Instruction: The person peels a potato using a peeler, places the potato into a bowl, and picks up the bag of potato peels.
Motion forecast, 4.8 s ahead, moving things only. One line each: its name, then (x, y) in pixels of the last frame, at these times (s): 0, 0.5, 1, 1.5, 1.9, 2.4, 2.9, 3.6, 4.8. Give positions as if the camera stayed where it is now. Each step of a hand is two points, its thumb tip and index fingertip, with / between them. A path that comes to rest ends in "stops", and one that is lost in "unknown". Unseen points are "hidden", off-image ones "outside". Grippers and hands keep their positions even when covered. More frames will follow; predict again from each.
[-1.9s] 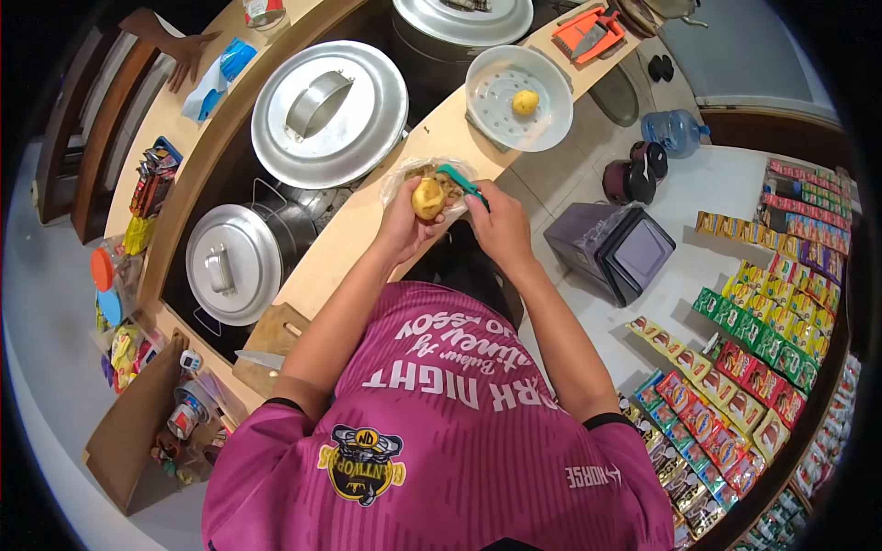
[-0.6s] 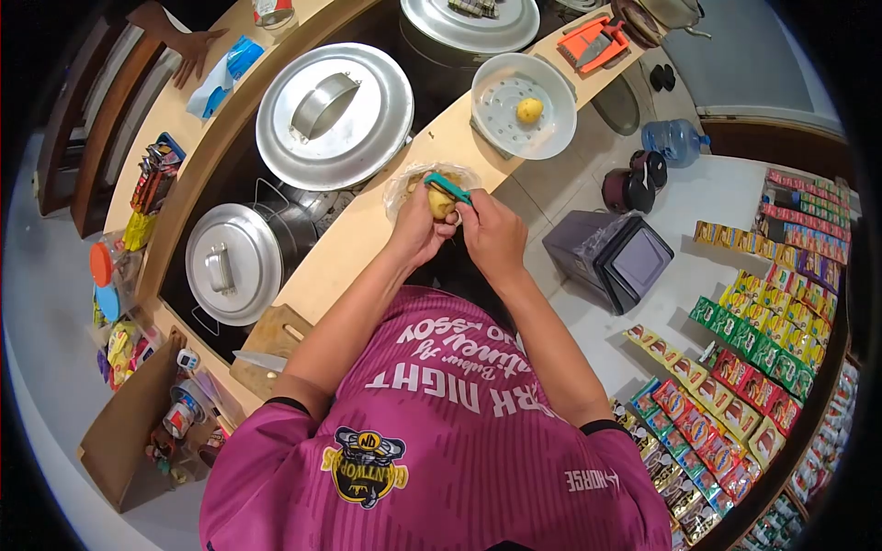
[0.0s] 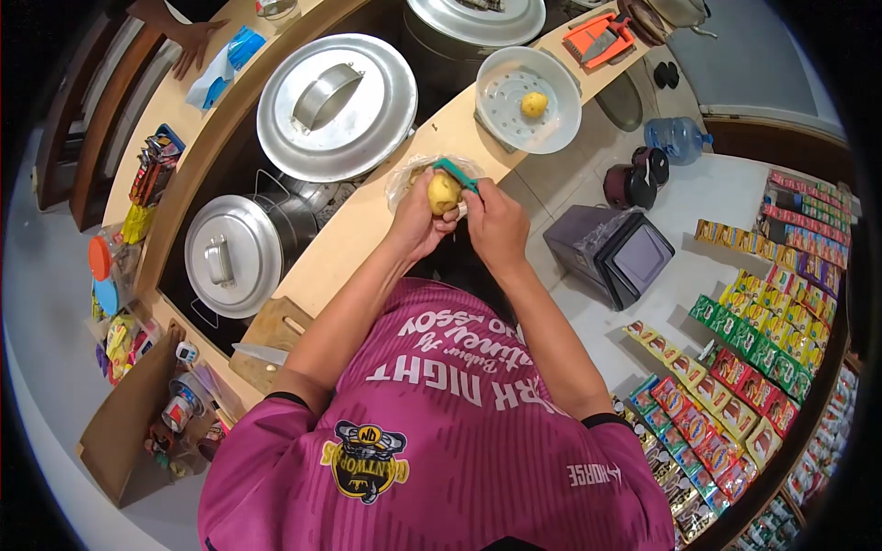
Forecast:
partly peeled yellow potato: (444, 193) (425, 196) (433, 194) (430, 195) (437, 201) (440, 199) (442, 200) (416, 190) (426, 200)
teal vegetable peeler: (459, 175) (465, 168) (459, 179) (475, 174) (453, 192) (458, 183) (464, 178) (461, 174) (466, 185)
left hand: (430, 169)/(452, 185) (413, 171)/(445, 186) (423, 173)/(448, 184) (421, 174)/(448, 186) (423, 171)/(451, 187) (424, 175)/(452, 190) (425, 176)/(459, 193) (399, 173)/(427, 182) (414, 184)/(441, 189)
right hand: (468, 193)/(479, 194) (478, 186)/(479, 170) (472, 195)/(474, 179) (483, 191)/(488, 185) (465, 205)/(473, 201) (470, 199)/(480, 200) (478, 193)/(486, 195) (471, 189)/(478, 183) (474, 198)/(480, 204)

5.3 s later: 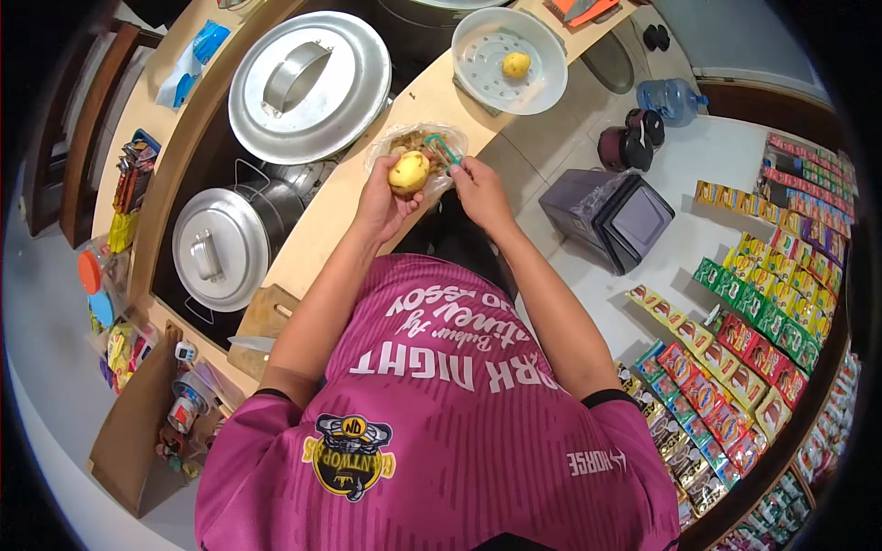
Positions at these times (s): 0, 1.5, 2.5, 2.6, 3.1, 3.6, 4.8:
teal vegetable peeler: (446, 152) (445, 151) (419, 159) (419, 158) (423, 149) (436, 153) (425, 155)
left hand: (395, 154)/(428, 158) (388, 154)/(418, 158) (386, 148)/(415, 160) (387, 147)/(416, 159) (387, 146)/(414, 161) (386, 152)/(419, 154) (383, 140)/(420, 150)
right hand: (452, 168)/(457, 174) (450, 167)/(460, 165) (432, 174)/(448, 171) (431, 174)/(447, 171) (435, 163)/(451, 165) (448, 165)/(458, 162) (440, 174)/(446, 162)

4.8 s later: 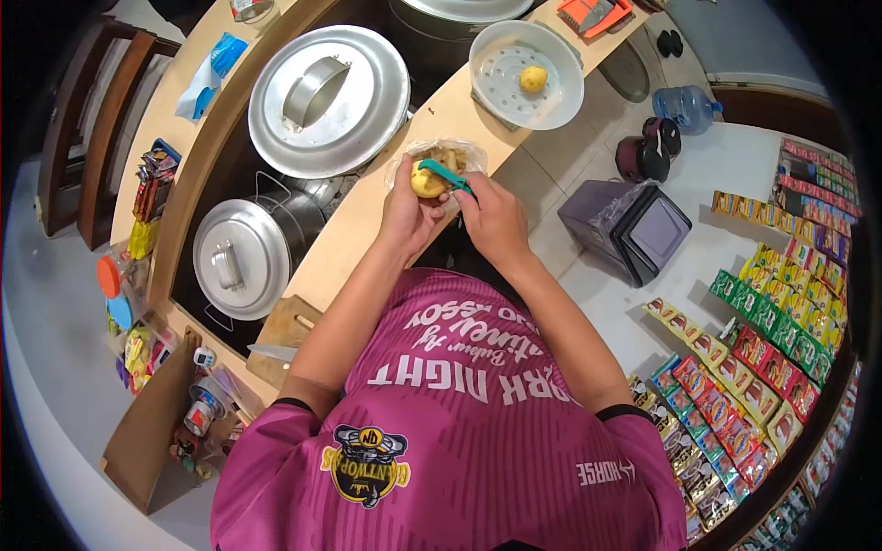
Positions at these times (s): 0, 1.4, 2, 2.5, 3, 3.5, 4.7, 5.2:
teal vegetable peeler: (445, 174) (477, 157) (443, 176) (444, 175) (447, 177) (448, 168) (446, 164) (455, 153)
right hand: (460, 193)/(466, 180) (486, 176)/(497, 174) (459, 193)/(470, 189) (462, 192)/(469, 187) (460, 193)/(472, 190) (462, 184)/(475, 183) (460, 182)/(473, 180) (466, 176)/(467, 159)

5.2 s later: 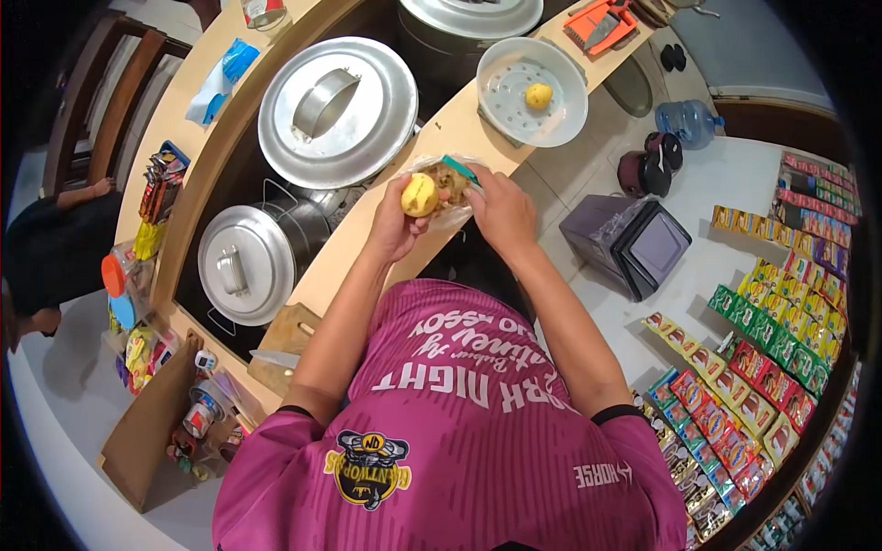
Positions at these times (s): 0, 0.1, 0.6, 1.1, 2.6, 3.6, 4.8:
teal vegetable peeler: (462, 169) (465, 172) (469, 166) (449, 194) (465, 179) (454, 180) (451, 194)
right hand: (471, 192)/(473, 175) (470, 189)/(475, 170) (471, 185)/(482, 177) (462, 211)/(472, 201) (480, 194)/(485, 183) (465, 196)/(479, 196) (464, 210)/(472, 202)

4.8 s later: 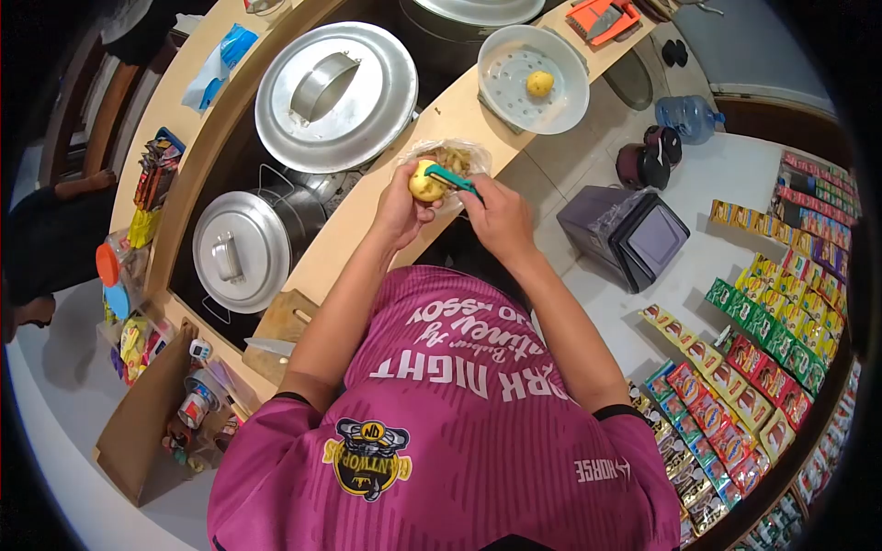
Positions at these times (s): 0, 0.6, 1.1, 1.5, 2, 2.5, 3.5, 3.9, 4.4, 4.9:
partly peeled yellow potato: (427, 182) (433, 189) (430, 188) (428, 176) (420, 176) (441, 197) (419, 185) (418, 183) (417, 181) (427, 182)
teal vegetable peeler: (451, 178) (449, 176) (465, 156) (469, 164) (466, 170) (437, 169) (445, 215) (447, 214) (440, 202) (452, 201)
left hand: (412, 162)/(436, 164) (416, 163)/(442, 161) (415, 169)/(441, 164) (413, 159)/(430, 163) (404, 158)/(431, 162) (426, 181)/(456, 182) (405, 170)/(433, 169) (406, 167)/(432, 166) (399, 165)/(426, 169) (414, 165)/(441, 164)
right hand: (463, 194)/(471, 186) (464, 191)/(474, 188) (476, 173)/(483, 165) (479, 182)/(488, 179) (471, 189)/(478, 194) (455, 198)/(459, 196) (656, 234)/(671, 183) (711, 251)/(719, 222) (696, 296)/(707, 256) (781, 331)/(809, 295)

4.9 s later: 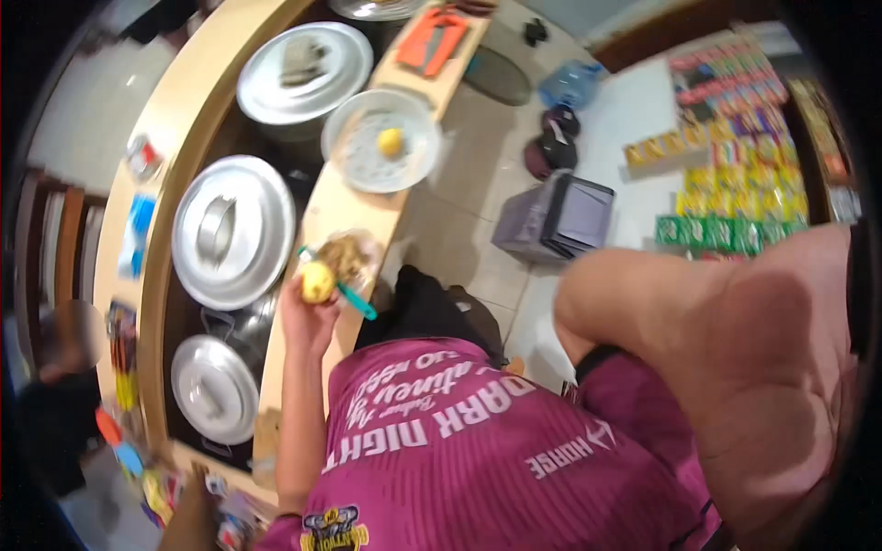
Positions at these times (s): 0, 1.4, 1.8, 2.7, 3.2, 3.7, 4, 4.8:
teal vegetable peeler: (343, 289) (352, 296) (352, 261) (361, 254) (361, 263) (345, 259) (346, 267) (353, 256)
left hand: (298, 273)/(321, 263) (307, 282)/(335, 274) (302, 278)/(322, 273) (311, 265)/(329, 265) (310, 269)/(326, 264) (305, 269)/(315, 259) (302, 278)/(310, 265) (329, 278)/(320, 263)
right hand: (656, 254)/(670, 186) (338, 294)/(331, 269) (357, 283)/(354, 253) (373, 270)/(371, 266) (370, 280)/(372, 272) (358, 280)/(358, 271) (359, 284)/(358, 274) (364, 277)/(365, 260)

